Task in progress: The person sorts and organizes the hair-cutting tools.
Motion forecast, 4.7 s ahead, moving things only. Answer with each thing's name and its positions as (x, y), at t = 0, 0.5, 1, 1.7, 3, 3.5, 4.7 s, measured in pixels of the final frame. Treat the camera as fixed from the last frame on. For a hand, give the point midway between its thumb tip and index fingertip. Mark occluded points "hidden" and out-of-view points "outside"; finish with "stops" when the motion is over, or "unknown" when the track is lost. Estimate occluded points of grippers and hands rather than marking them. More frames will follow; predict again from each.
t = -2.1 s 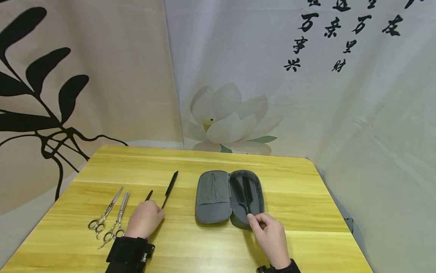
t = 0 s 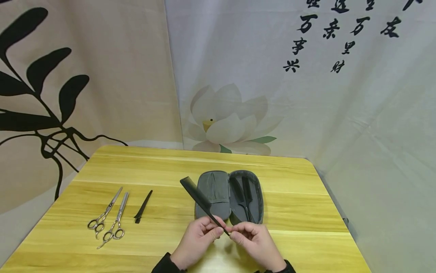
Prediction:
black tail comb: (204, 205) (203, 207) (207, 210) (206, 209) (213, 213) (215, 211) (244, 196)
left hand: (222, 227) (224, 228) (205, 208) (200, 208) (201, 208) (193, 205) (199, 210)
right hand: (228, 233) (228, 236) (239, 222) (236, 222) (226, 238) (227, 235) (246, 220)

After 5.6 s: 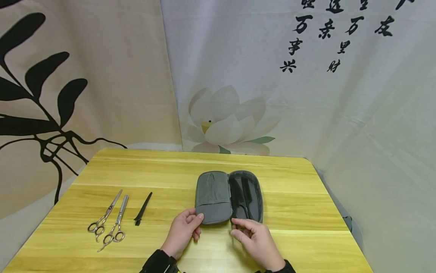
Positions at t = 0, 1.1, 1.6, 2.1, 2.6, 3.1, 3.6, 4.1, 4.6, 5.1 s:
right hand: (230, 226) (240, 217) (237, 223) (236, 225) (236, 225) (236, 225) (235, 225) (235, 224) (237, 221) (241, 213)

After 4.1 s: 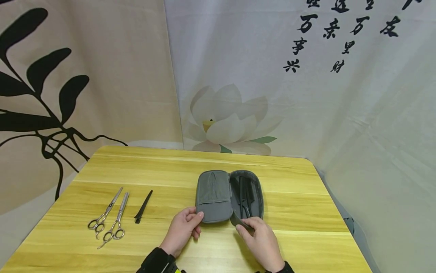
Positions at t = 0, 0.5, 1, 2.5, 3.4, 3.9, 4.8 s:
black hair clip: (144, 206) (144, 206) (145, 202) (175, 196) (201, 216) (209, 222) (238, 200)
left hand: (199, 210) (177, 201) (142, 203) (175, 199) (203, 220) (211, 226) (192, 209)
right hand: (235, 224) (237, 220) (242, 212) (238, 216) (228, 226) (219, 238) (245, 213)

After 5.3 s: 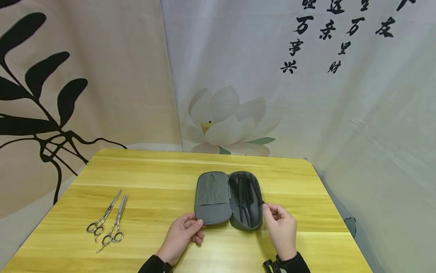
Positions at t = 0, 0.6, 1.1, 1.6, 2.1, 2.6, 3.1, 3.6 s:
left hand: (197, 217) (199, 217) (198, 218) (198, 217) (198, 217) (199, 217) (195, 215) (172, 202)
right hand: (261, 205) (266, 205) (261, 209) (257, 213) (256, 214) stops

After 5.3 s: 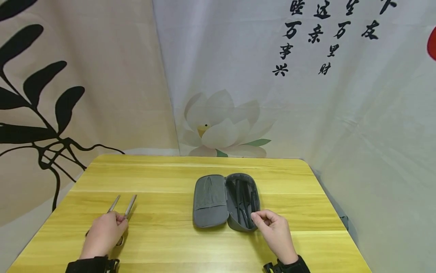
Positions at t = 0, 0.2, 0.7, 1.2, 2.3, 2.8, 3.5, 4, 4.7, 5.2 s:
silver thinning scissors: hidden (143, 212) (181, 216) (207, 228) (209, 230) (210, 230) (209, 233) (210, 234) (210, 237) (217, 223)
right hand: (249, 215) (248, 216) (245, 217) (221, 237) (224, 244) (225, 242) (226, 238) (223, 244) (221, 250) (224, 240)

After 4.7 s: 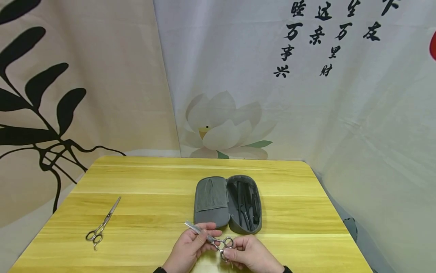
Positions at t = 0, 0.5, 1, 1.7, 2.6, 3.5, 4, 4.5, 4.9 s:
silver thinning scissors: (211, 240) (218, 225) (221, 221) (223, 221) (233, 218) (233, 220) (231, 219) (229, 219) (226, 219)
gray zippered tool case: (228, 203) (228, 203) (228, 203) (226, 203) (217, 195) (218, 194) (218, 194) (220, 196) (222, 197)
left hand: (210, 227) (188, 216) (193, 211) (198, 213) stops
right hand: (222, 253) (225, 243) (228, 238) (228, 236) (239, 229) (240, 233) (237, 233) (233, 234) (227, 234)

